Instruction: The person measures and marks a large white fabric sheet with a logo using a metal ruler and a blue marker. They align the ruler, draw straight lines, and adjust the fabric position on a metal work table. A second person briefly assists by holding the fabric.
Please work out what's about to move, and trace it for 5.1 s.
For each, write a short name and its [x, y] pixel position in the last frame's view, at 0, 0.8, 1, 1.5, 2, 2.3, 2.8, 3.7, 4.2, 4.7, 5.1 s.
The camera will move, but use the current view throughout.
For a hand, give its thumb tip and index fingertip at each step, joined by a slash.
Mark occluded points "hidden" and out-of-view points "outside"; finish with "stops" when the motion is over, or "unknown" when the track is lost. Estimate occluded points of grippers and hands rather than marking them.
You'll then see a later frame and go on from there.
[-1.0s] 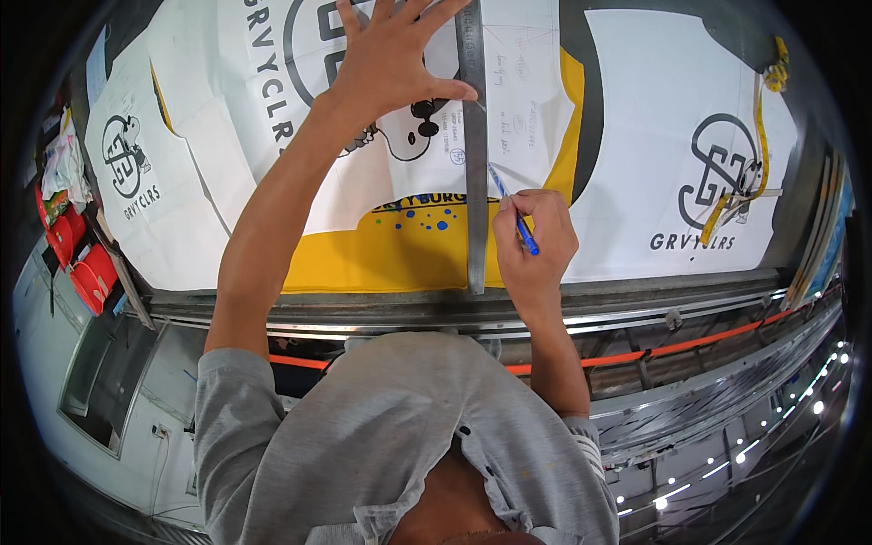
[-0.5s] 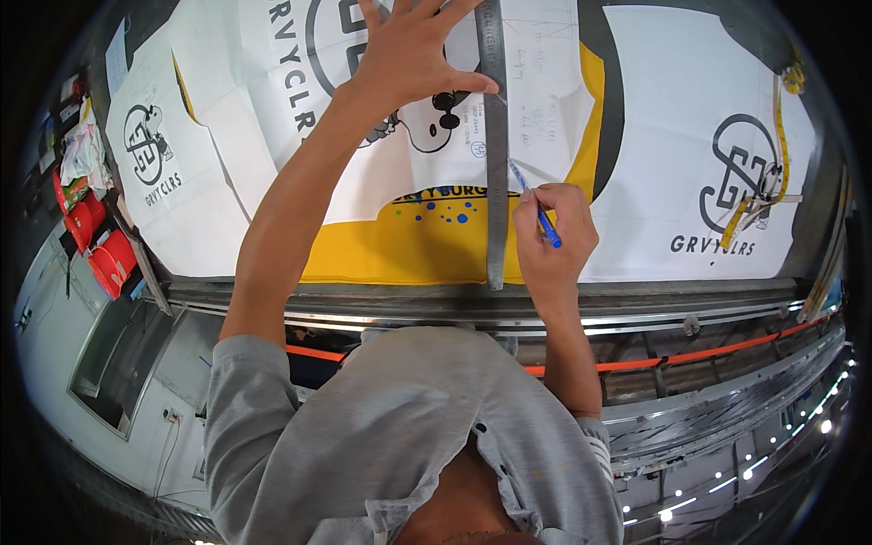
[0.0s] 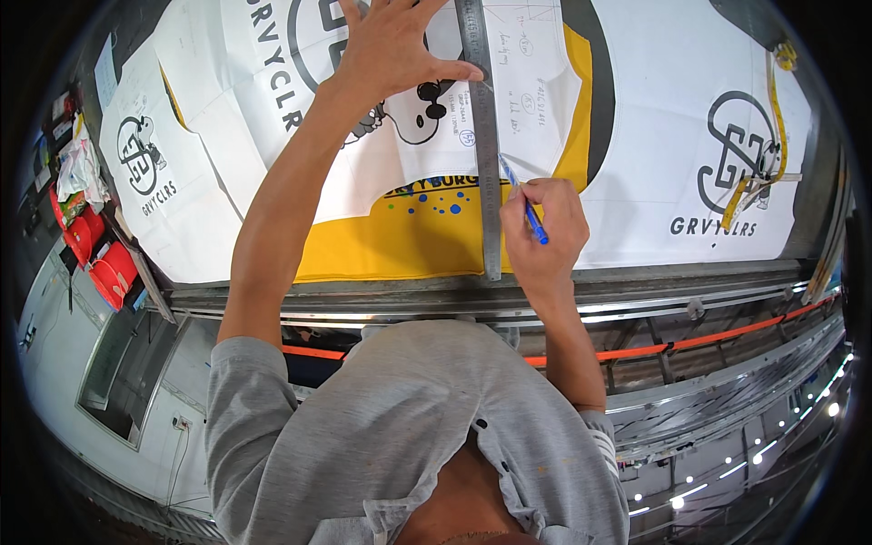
long metal ruler: [482, 109] [498, 62] [580, 103] [763, 138] [776, 146] [817, 145] hidden [513, 127] [569, 118] [545, 147] [512, 105]
blue marker pen: [527, 206] [533, 221] [580, 290] [658, 327] [715, 315] [737, 305] [754, 290] [660, 311] [714, 284] [715, 266] [736, 190]
large white logo sheet with handwritten notes: [324, 52] [360, 37] [359, 28] [341, 29] [338, 18] [329, 52] [373, 163] [354, 71] [353, 90] stops
left hand: [468, 74]/outside [248, 171]/[225, 176] [272, 160]/[240, 173] [294, 152]/[251, 140] [300, 172]/[293, 153] [306, 205]/[297, 206] [424, 297]/[420, 284] [368, 114]/[317, 78] [414, 96]/[333, 98] [422, 136]/[322, 130] [395, 133]/[314, 137]
right hand: [518, 194]/[527, 194] [510, 215]/[523, 215] [553, 276]/[567, 285] [634, 308]/[646, 319] [691, 302]/[703, 311] [720, 288]/[731, 297] [734, 269]/[746, 280] [636, 311]/[647, 319] [693, 281]/[706, 289] [693, 263]/[708, 272] [710, 180]/[730, 192]

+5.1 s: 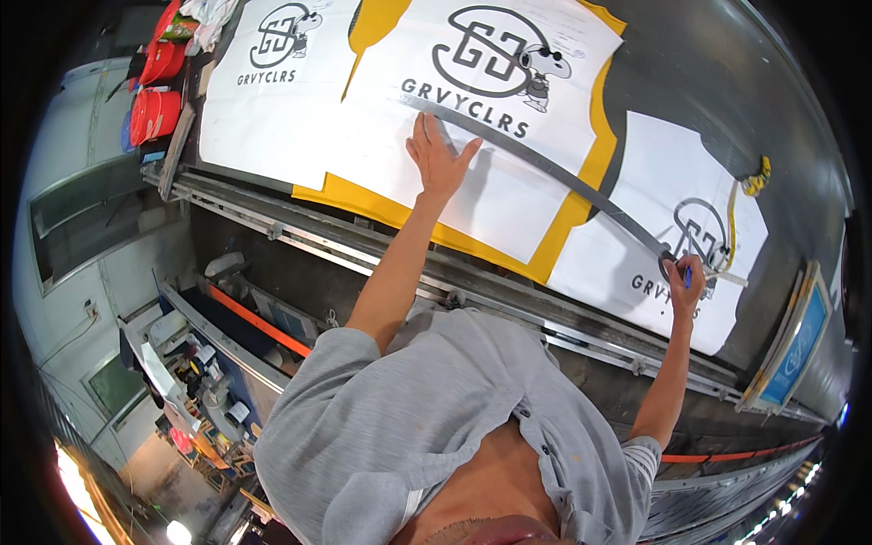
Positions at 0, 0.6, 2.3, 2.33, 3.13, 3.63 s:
long metal ruler: [552, 170] [516, 152] [573, 210] [573, 208] [600, 171] [610, 144]
blue marker pen: [687, 268] [661, 252] [684, 300] [686, 300] [703, 272] [724, 255]
left hand: [479, 144]/[427, 116] [481, 139]/[428, 113] [468, 148]/[420, 125] [468, 142]/[424, 118] [486, 95]/[486, 71] [518, 97]/[497, 65]
right hand: [669, 260]/[682, 269] [652, 248]/[656, 246] [663, 293]/[680, 298] [664, 294]/[681, 300] [694, 272]/[707, 276] [708, 250]/[722, 254]

